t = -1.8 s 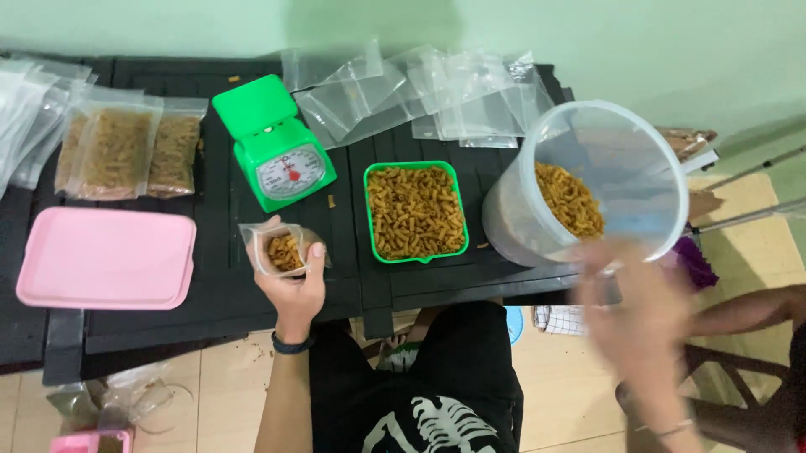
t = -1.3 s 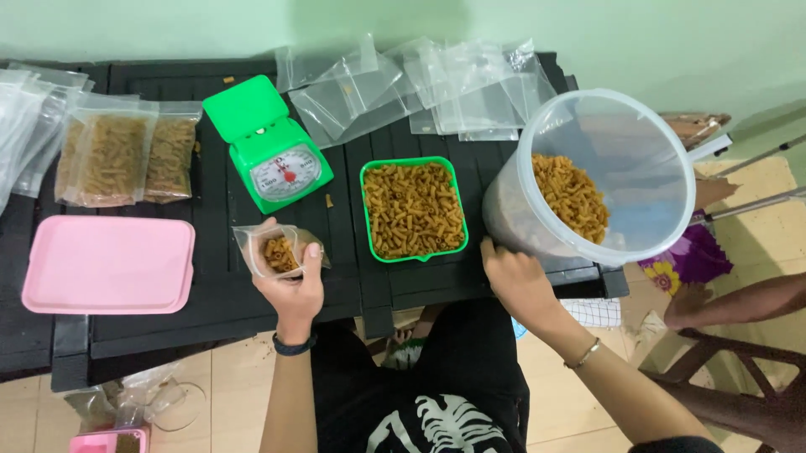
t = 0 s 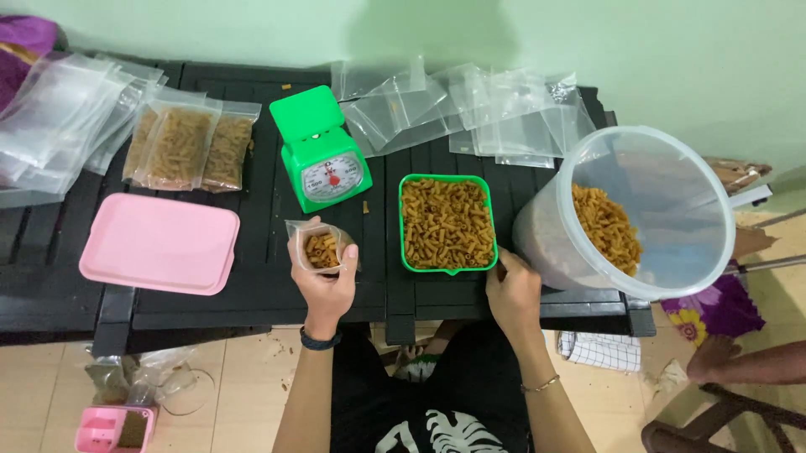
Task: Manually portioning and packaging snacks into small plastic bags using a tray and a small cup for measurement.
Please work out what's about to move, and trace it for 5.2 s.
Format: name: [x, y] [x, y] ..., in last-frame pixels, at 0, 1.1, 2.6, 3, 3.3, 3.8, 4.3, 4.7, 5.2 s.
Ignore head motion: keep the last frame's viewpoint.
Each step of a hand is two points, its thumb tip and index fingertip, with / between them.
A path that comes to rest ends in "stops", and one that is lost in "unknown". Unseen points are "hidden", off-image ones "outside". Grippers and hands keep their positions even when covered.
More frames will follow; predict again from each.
right hand: [491, 263]/[485, 247] [365, 214]/[363, 209] [400, 224]/[401, 212] [434, 218]/[432, 207] [416, 230]/[426, 190] [418, 202]/[429, 200] [455, 156]/[447, 177] [530, 106]/[518, 148] [586, 187]/[582, 193]

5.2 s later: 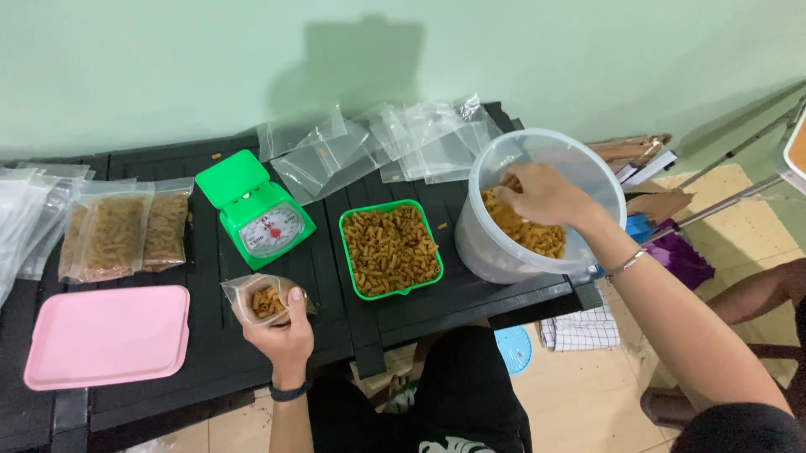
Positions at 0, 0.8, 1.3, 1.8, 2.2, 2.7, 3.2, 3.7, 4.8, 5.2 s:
right hand: [499, 189]/[499, 195] [408, 276]/[413, 239] [410, 279]/[430, 240] [434, 270]/[438, 240] [407, 221]/[428, 214] [414, 209]/[413, 231] [411, 210]/[421, 227] [422, 234]/[431, 282] [554, 203]/[558, 192] [362, 270]/[358, 233]

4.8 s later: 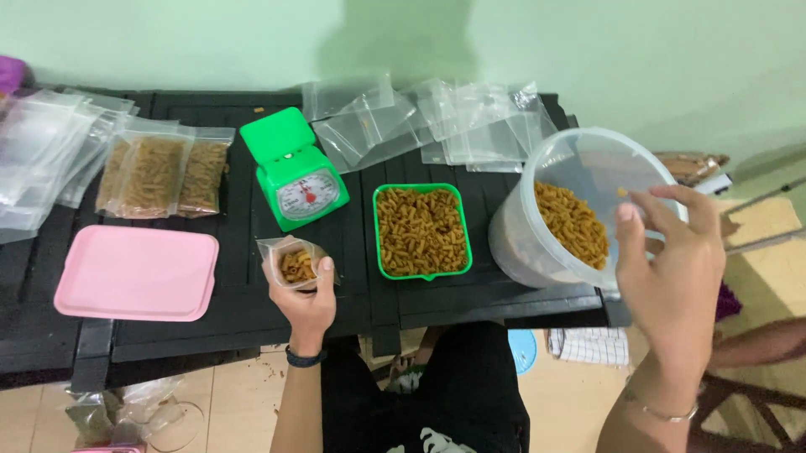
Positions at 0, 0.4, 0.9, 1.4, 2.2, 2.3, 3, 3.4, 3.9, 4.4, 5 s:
small clear plastic bag with a cup of snacks inside: [295, 264] [297, 261] [298, 260] [298, 258] [304, 250] [330, 247] [355, 257] [368, 260] stops
left hand: [325, 262]/[293, 242] [326, 255]/[291, 239] [327, 253]/[291, 237] [328, 252]/[293, 237] [333, 255]/[299, 227] [351, 255]/[321, 219] [374, 270]/[351, 230] [389, 289]/[352, 235] [383, 282]/[357, 239] [378, 280]/[350, 239] [378, 279]/[349, 239]
right hand: [627, 207]/[628, 196] [399, 246]/[400, 209] [400, 233]/[399, 216] [404, 205]/[416, 222] [600, 123]/[598, 145] [590, 156]/[601, 193] [593, 156]/[576, 168] [419, 243]/[406, 221] [421, 226]/[410, 217] [407, 249]/[397, 232] [403, 224]/[393, 210]

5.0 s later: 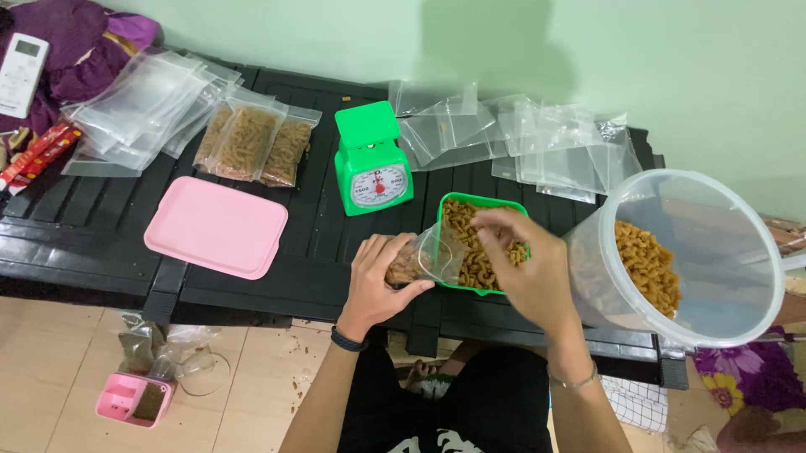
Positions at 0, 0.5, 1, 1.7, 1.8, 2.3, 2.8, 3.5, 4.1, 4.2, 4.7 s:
right hand: [477, 233]/[470, 218] [472, 248]/[464, 242] [487, 219]/[476, 203] [470, 244]/[468, 238] [488, 233]/[487, 224] [463, 252]/[457, 233] [486, 231]/[476, 224] [482, 231]/[471, 207] [468, 247]/[465, 244] [483, 236]/[475, 230] [464, 253]/[453, 235]

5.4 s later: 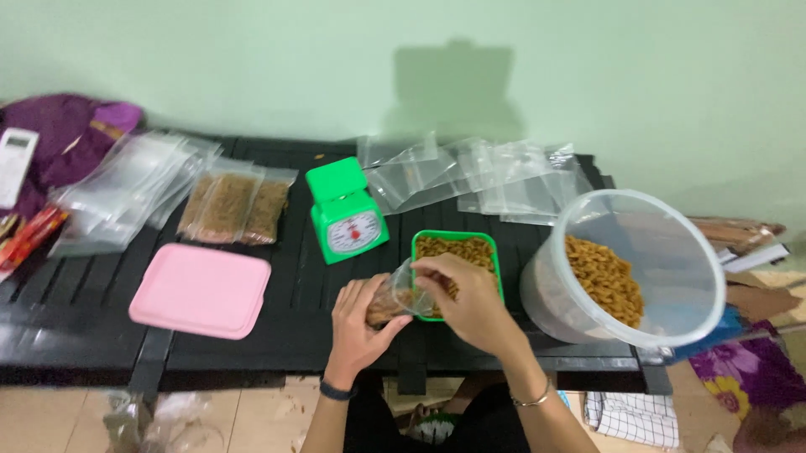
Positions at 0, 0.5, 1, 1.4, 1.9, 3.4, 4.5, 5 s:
left hand: [411, 315]/[389, 278] [405, 312]/[387, 276] [409, 311]/[385, 278] [406, 308]/[381, 274] [409, 312]/[385, 273] [403, 308]/[379, 273] [394, 314]/[373, 277] [400, 308]/[379, 273]
right hand: [418, 280]/[411, 271] [416, 286]/[410, 269] [440, 285]/[437, 275] [442, 272]/[437, 272] [423, 274]/[416, 269] [432, 278]/[435, 255] [584, 195]/[575, 196] [578, 254]/[573, 260]

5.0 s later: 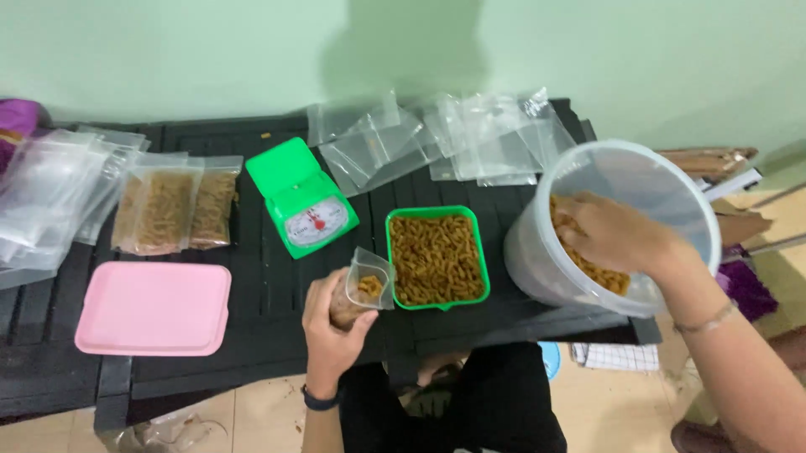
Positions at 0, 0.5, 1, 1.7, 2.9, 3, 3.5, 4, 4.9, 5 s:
small clear plastic bag with a cup of snacks inside: [360, 288] [360, 296] [357, 295] [375, 318] [399, 259] [402, 261] [396, 268] [338, 285] [361, 296] [360, 295]
left hand: [375, 309]/[347, 272] [371, 316]/[346, 278] [373, 316]/[342, 274] [378, 341]/[366, 291] [400, 278]/[373, 261] [408, 281]/[377, 259] [402, 290]/[371, 261] [356, 296]/[330, 263] [382, 317]/[348, 270] [383, 319]/[349, 269]
right hand: [559, 225]/[554, 230] [612, 190]/[601, 192] [418, 271]/[407, 267] [364, 359]/[358, 329] [421, 206]/[435, 245] [433, 204]/[444, 242] [441, 221]/[459, 243] [528, 193]/[525, 212] [603, 237]/[579, 232] [525, 265]/[509, 260]

